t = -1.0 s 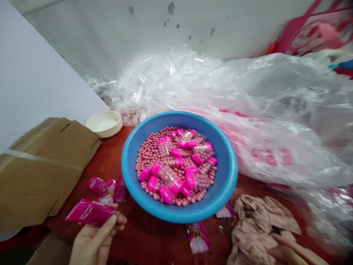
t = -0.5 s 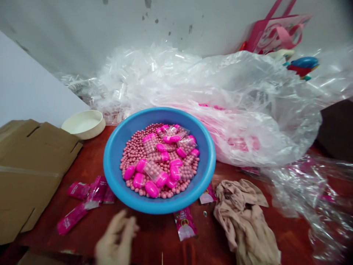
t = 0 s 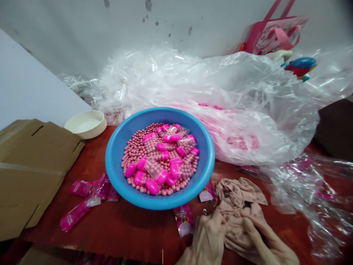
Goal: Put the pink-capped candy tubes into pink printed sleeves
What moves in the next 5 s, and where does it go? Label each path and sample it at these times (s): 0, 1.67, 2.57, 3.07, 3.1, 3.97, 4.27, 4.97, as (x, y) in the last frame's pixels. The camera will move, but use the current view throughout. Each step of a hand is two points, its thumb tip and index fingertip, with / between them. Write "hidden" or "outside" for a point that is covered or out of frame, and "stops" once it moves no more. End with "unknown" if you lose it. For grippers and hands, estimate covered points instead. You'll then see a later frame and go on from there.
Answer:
pink printed sleeve: (184, 220) (184, 212) (146, 166) (144, 162) (144, 162) (144, 162) (142, 161) (145, 165)
pink-capped candy tube: (180, 171) (180, 171) (180, 171) (176, 170) (176, 170) (177, 162) (172, 168) (168, 176)
crumpled beige cloth: (240, 213) (237, 189) stops
left hand: (227, 227)/(231, 227) (182, 207)/(174, 218) (142, 158)/(142, 157) (138, 155)/(138, 155) (137, 155)/(138, 155) (135, 157)/(137, 156) (135, 154)/(135, 155) (138, 154)/(140, 155)

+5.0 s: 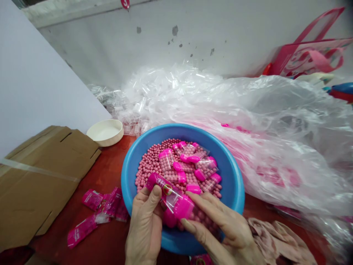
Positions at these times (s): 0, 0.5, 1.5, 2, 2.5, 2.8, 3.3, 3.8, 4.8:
pink printed sleeve: (165, 193) (164, 190) (170, 192) (170, 193) (179, 193) (175, 192) (177, 192) (167, 184) (177, 185)
pink-capped candy tube: (192, 212) (206, 215) (196, 211) (194, 213) (200, 206) (196, 207) (199, 207) (190, 200) (181, 188)
left hand: (160, 180)/(160, 180) (160, 181)/(159, 180) (177, 190)/(175, 185) (183, 198)/(178, 194) (196, 207)/(187, 194) (190, 201)/(185, 197) (194, 203)/(190, 196) (182, 192)/(181, 192) (181, 194)/(184, 201)
right hand: (190, 222)/(188, 191) (197, 218)/(201, 208) (208, 209)/(194, 199) (202, 214)/(191, 195) (203, 212)/(202, 186) (195, 213)/(193, 191) (195, 214)/(194, 191) (190, 209)/(191, 185) (181, 198)/(173, 180)

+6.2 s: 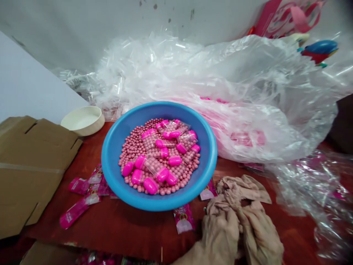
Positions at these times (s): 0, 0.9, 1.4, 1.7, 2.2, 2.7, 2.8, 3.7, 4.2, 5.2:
pink printed sleeve: (184, 219) (184, 215) (206, 236) (177, 217) (125, 183) (127, 162) (127, 160) (140, 161) (136, 163) (135, 161)
pink-capped candy tube: (157, 169) (157, 169) (157, 169) (157, 169) (157, 169) (157, 168) (157, 167) (159, 163) (173, 173) (164, 166)
crumpled beige cloth: (238, 206) (240, 189) stops
left hand: (237, 229)/(237, 220) (177, 209)/(178, 212) (216, 240)/(209, 243) unknown
right hand: (241, 218)/(235, 210) (195, 224)/(186, 220) unknown

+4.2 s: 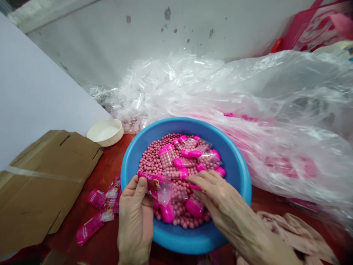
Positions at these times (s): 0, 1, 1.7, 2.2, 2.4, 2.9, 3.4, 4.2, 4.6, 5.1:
pink printed sleeve: (156, 187) (154, 185) (164, 192) (166, 191) (165, 187) (167, 181) (169, 181) (162, 172) (164, 175) (155, 181)
pink-capped candy tube: (196, 205) (188, 196) (192, 212) (188, 208) (187, 204) (184, 199) (185, 199) (179, 193) (180, 194) (174, 197)
left hand: (145, 175)/(144, 175) (145, 176)/(143, 175) (154, 176)/(151, 176) (158, 184)/(161, 187) (178, 195)/(168, 181) (176, 190)/(167, 170) (180, 193)/(169, 173) (171, 181)/(169, 176) (176, 184)/(173, 178) (171, 183)/(169, 182)
right hand: (197, 191)/(182, 182) (195, 199)/(181, 187) (196, 205)/(182, 199) (196, 198)/(185, 193) (193, 196)/(184, 189) (194, 200)/(186, 185) (187, 210)/(184, 179) (181, 204)/(177, 190) (182, 206)/(182, 181) (175, 207)/(179, 177)

